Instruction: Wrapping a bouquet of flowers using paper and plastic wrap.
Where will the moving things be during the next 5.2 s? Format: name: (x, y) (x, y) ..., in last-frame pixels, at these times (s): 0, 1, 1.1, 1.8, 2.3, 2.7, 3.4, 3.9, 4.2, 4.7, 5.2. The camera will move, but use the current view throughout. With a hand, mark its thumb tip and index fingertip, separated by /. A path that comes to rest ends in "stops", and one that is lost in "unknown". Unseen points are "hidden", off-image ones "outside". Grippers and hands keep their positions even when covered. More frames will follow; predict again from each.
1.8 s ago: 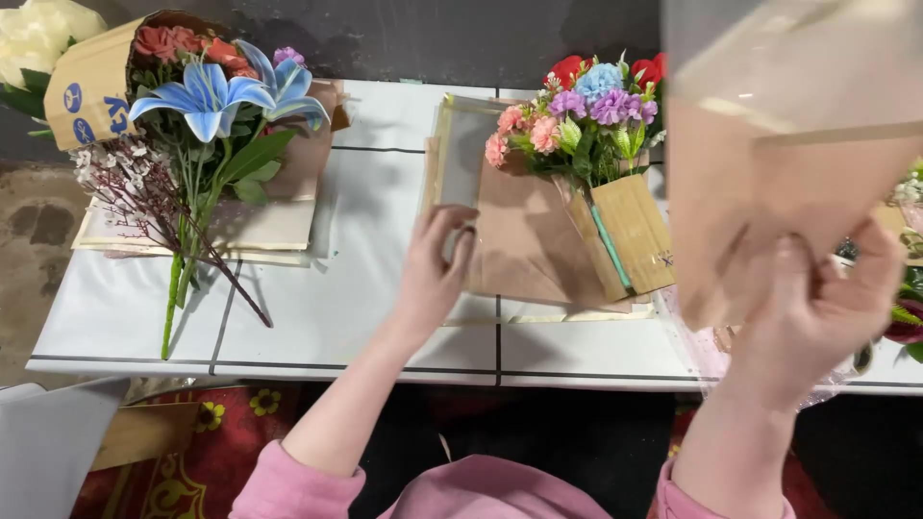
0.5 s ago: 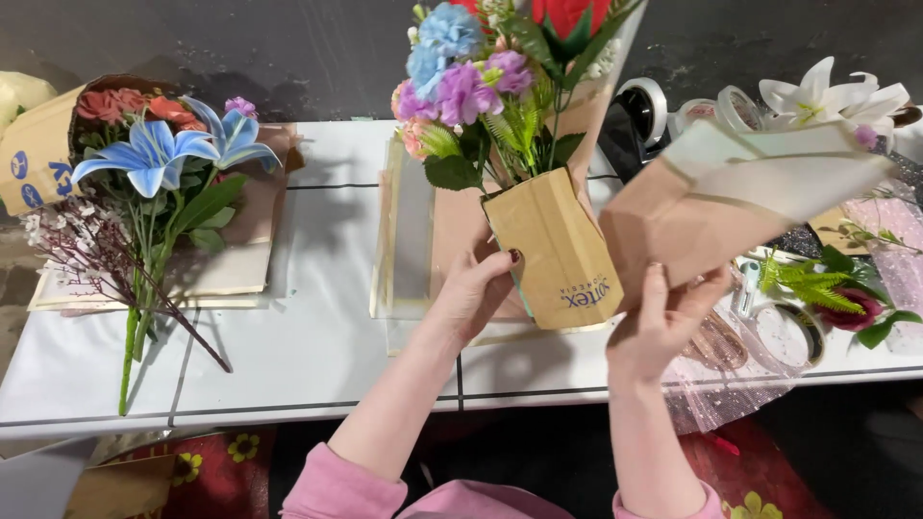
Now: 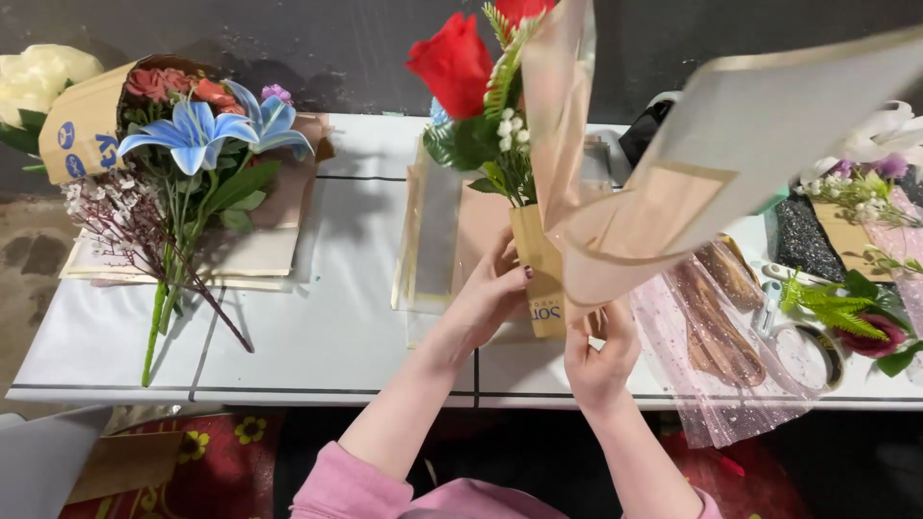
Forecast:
mixed flower bouquet with cardboard base: (505, 151) (492, 117) (487, 117) (443, 93) (496, 110) (514, 138) (433, 211) (411, 225) stops
folded tan and translucent gold-edged wrapping paper: (692, 180) (679, 44) (675, 42) (617, 63) (687, 55) (762, 73) (468, 211) (463, 229) (454, 231) (437, 225) (436, 226)
left hand: (540, 272)/(532, 220) (502, 217)/(434, 185) (498, 210)/(416, 180) (498, 203)/(403, 157) (509, 218)/(437, 182) (515, 232)/(479, 195) (417, 307)/(433, 318) (349, 149)/(330, 195) (329, 126)/(308, 176) (315, 137)/(296, 186) (323, 160)/(299, 195)
right hand: (589, 313)/(607, 292) (544, 192)/(558, 169) (538, 191)/(550, 169) (529, 213)/(525, 165) (502, 232)/(506, 191) (498, 227)/(516, 176) (536, 280)/(539, 240) (556, 285)/(562, 222) (531, 290)/(559, 225) (522, 289)/(552, 217) (518, 293)/(549, 222)

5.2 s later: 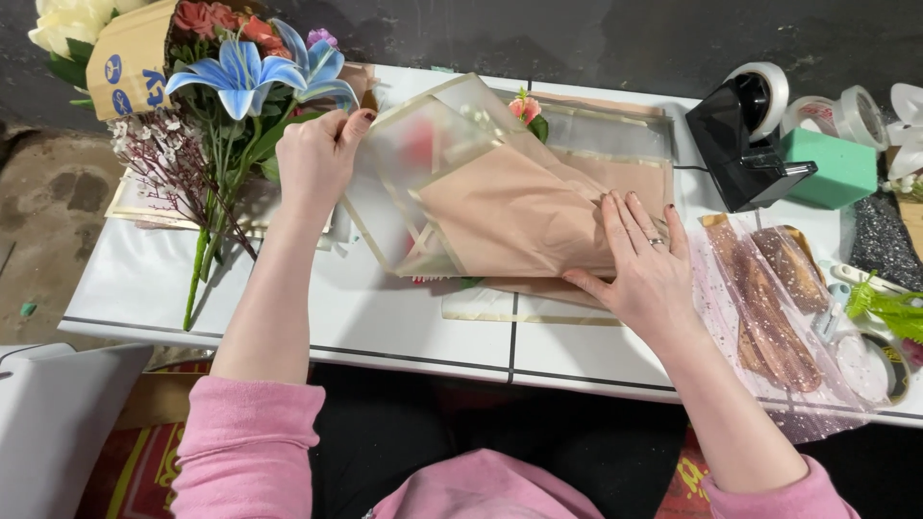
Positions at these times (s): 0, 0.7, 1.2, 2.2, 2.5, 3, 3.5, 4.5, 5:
mixed flower bouquet with cardboard base: (454, 195) (454, 195) (454, 195) (487, 158) (510, 191) (476, 195) (504, 200) (513, 229) (501, 234)
folded tan and translucent gold-edged wrapping paper: (483, 195) (474, 189) (489, 186) (501, 152) (550, 133) (523, 147) (525, 140) (536, 141) (506, 136)
left hand: (370, 114)/(342, 151) (552, 260)/(576, 189) (526, 261)/(575, 190) (570, 223)/(599, 183) (554, 298)/(579, 290) (562, 225)/(576, 211) outside/(418, 13) (573, 196)/(565, 190) (589, 222)/(606, 180)
right hand: (563, 272)/(606, 199) (575, 275)/(618, 193) (655, 260)/(674, 240) (601, 247)/(634, 165) (642, 240)/(649, 163) (620, 255)/(636, 167) (605, 270)/(615, 188) (607, 261)/(604, 205) (603, 268)/(599, 215)

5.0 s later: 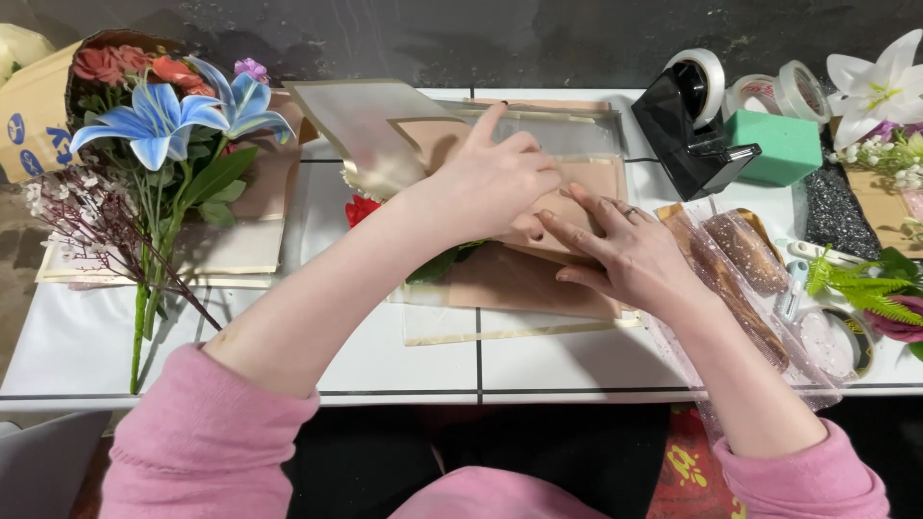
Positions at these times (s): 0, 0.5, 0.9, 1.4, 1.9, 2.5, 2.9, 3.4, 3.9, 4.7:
mixed flower bouquet with cardboard base: (440, 257) (445, 259) (449, 257) (438, 257) (438, 257) (438, 257) (438, 257) (442, 275) (426, 233) (423, 209)
folded tan and translucent gold-edged wrapping paper: (440, 151) (444, 159) (451, 177) (438, 176) (456, 193) (457, 196) (446, 188) (444, 192) (445, 224) (451, 209)
left hand: (536, 228)/(546, 186) (521, 250)/(518, 181) (530, 253)/(502, 189) (528, 244)/(494, 186) (338, 116)/(326, 121) (331, 102)/(340, 39) (524, 249)/(514, 192) (519, 255)/(514, 201) (498, 271)/(521, 211) (501, 249)/(521, 191)
right hand: (556, 274)/(545, 221) (571, 243)/(579, 182) (564, 251)/(573, 197) (522, 261)/(521, 191) (518, 258)/(519, 192) (527, 265)/(535, 182) (532, 271)/(543, 181) (559, 283)/(572, 205) (576, 282)/(593, 236) (590, 254)/(596, 212)

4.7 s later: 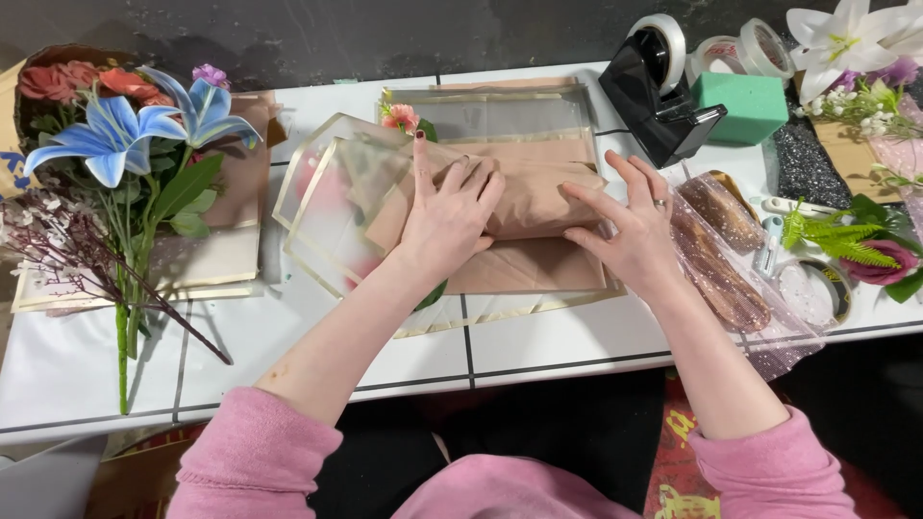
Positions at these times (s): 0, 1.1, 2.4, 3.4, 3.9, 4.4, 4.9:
mixed flower bouquet with cardboard base: (397, 202) (379, 208) (379, 208) (379, 208) (379, 208) (385, 205) (422, 244)
folded tan and translucent gold-edged wrapping paper: (425, 199) (424, 207) (418, 206) (412, 207) (414, 207) (418, 201) (420, 179)
strip of clear tape: hidden (717, 112) (708, 135) (503, 180) (515, 185) hidden hidden
left hand: (481, 234)/(493, 175) (487, 239)/(487, 174) (490, 240)/(487, 169) (484, 241)/(487, 179) (484, 241)/(488, 179) (485, 231)/(482, 167) (486, 216)/(475, 160)
right hand: (568, 231)/(569, 188) (728, 111)/(730, 128) (710, 146)/(711, 145) (507, 192)/(523, 180) (528, 177)/(539, 159) (537, 239)/(530, 180) (551, 225)/(537, 173)

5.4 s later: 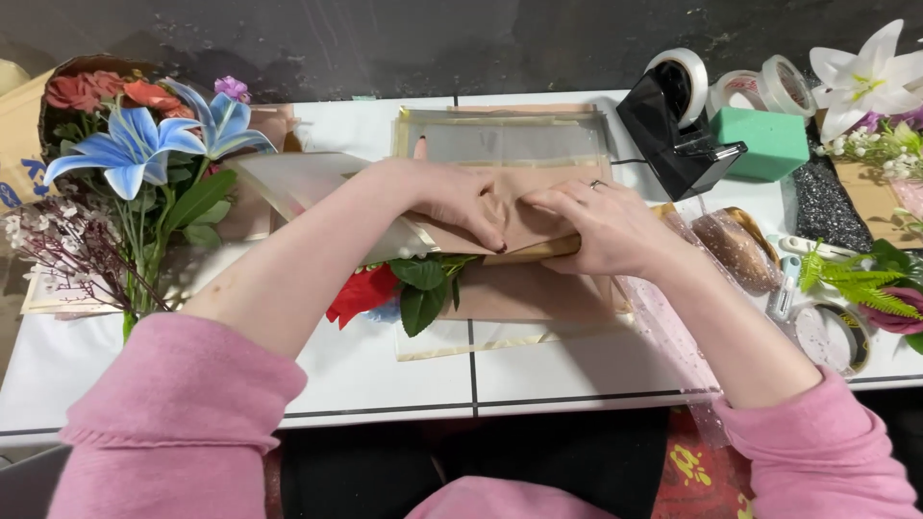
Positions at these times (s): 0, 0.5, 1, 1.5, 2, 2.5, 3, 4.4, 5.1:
mixed flower bouquet with cardboard base: (425, 274) (424, 281) (425, 279) (393, 260) (394, 255) (381, 265) stops
folded tan and translucent gold-edged wrapping paper: (440, 216) (441, 220) (442, 223) (428, 203) (431, 202) (425, 209) stops
strip of clear tape: hidden hidden hidden hidden hidden hidden (715, 128) (578, 230) (518, 243)
left hand: (510, 259)/(488, 205) (490, 263)/(487, 214) (483, 261)/(498, 202) (470, 255)/(511, 210) (464, 237)/(511, 211) stops
right hand: (547, 260)/(533, 199) (543, 267)/(533, 198) (543, 264)/(516, 201) (537, 265)/(540, 207) (542, 262)/(547, 169) (719, 139)/(744, 157) (720, 127)/(759, 127) (596, 236)/(581, 223) (535, 253)/(516, 237)

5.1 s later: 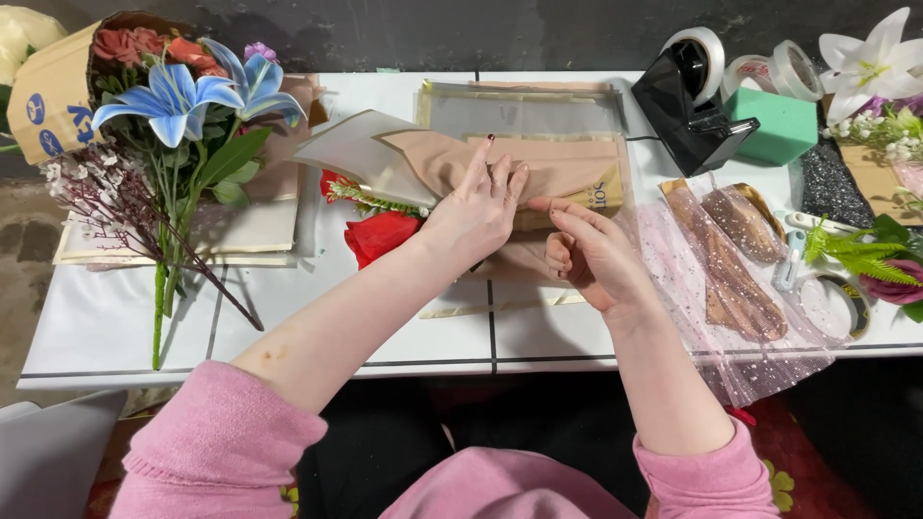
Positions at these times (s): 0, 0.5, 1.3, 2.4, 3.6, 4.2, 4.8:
strip of clear tape: (539, 205) (540, 205) (534, 220) (528, 225) hidden hidden hidden
strip of clear tape: hidden hidden hidden hidden (730, 101) (745, 140) (726, 160)
left hand: (492, 200)/(528, 172) (492, 203)/(547, 170) (501, 206)/(544, 175) stops
right hand: (557, 213)/(537, 200) (562, 210)/(541, 203) (548, 219)/(539, 227) (527, 242)/(537, 255) (734, 99)/(753, 110) (756, 157)/(755, 160) (732, 168)/(729, 169)

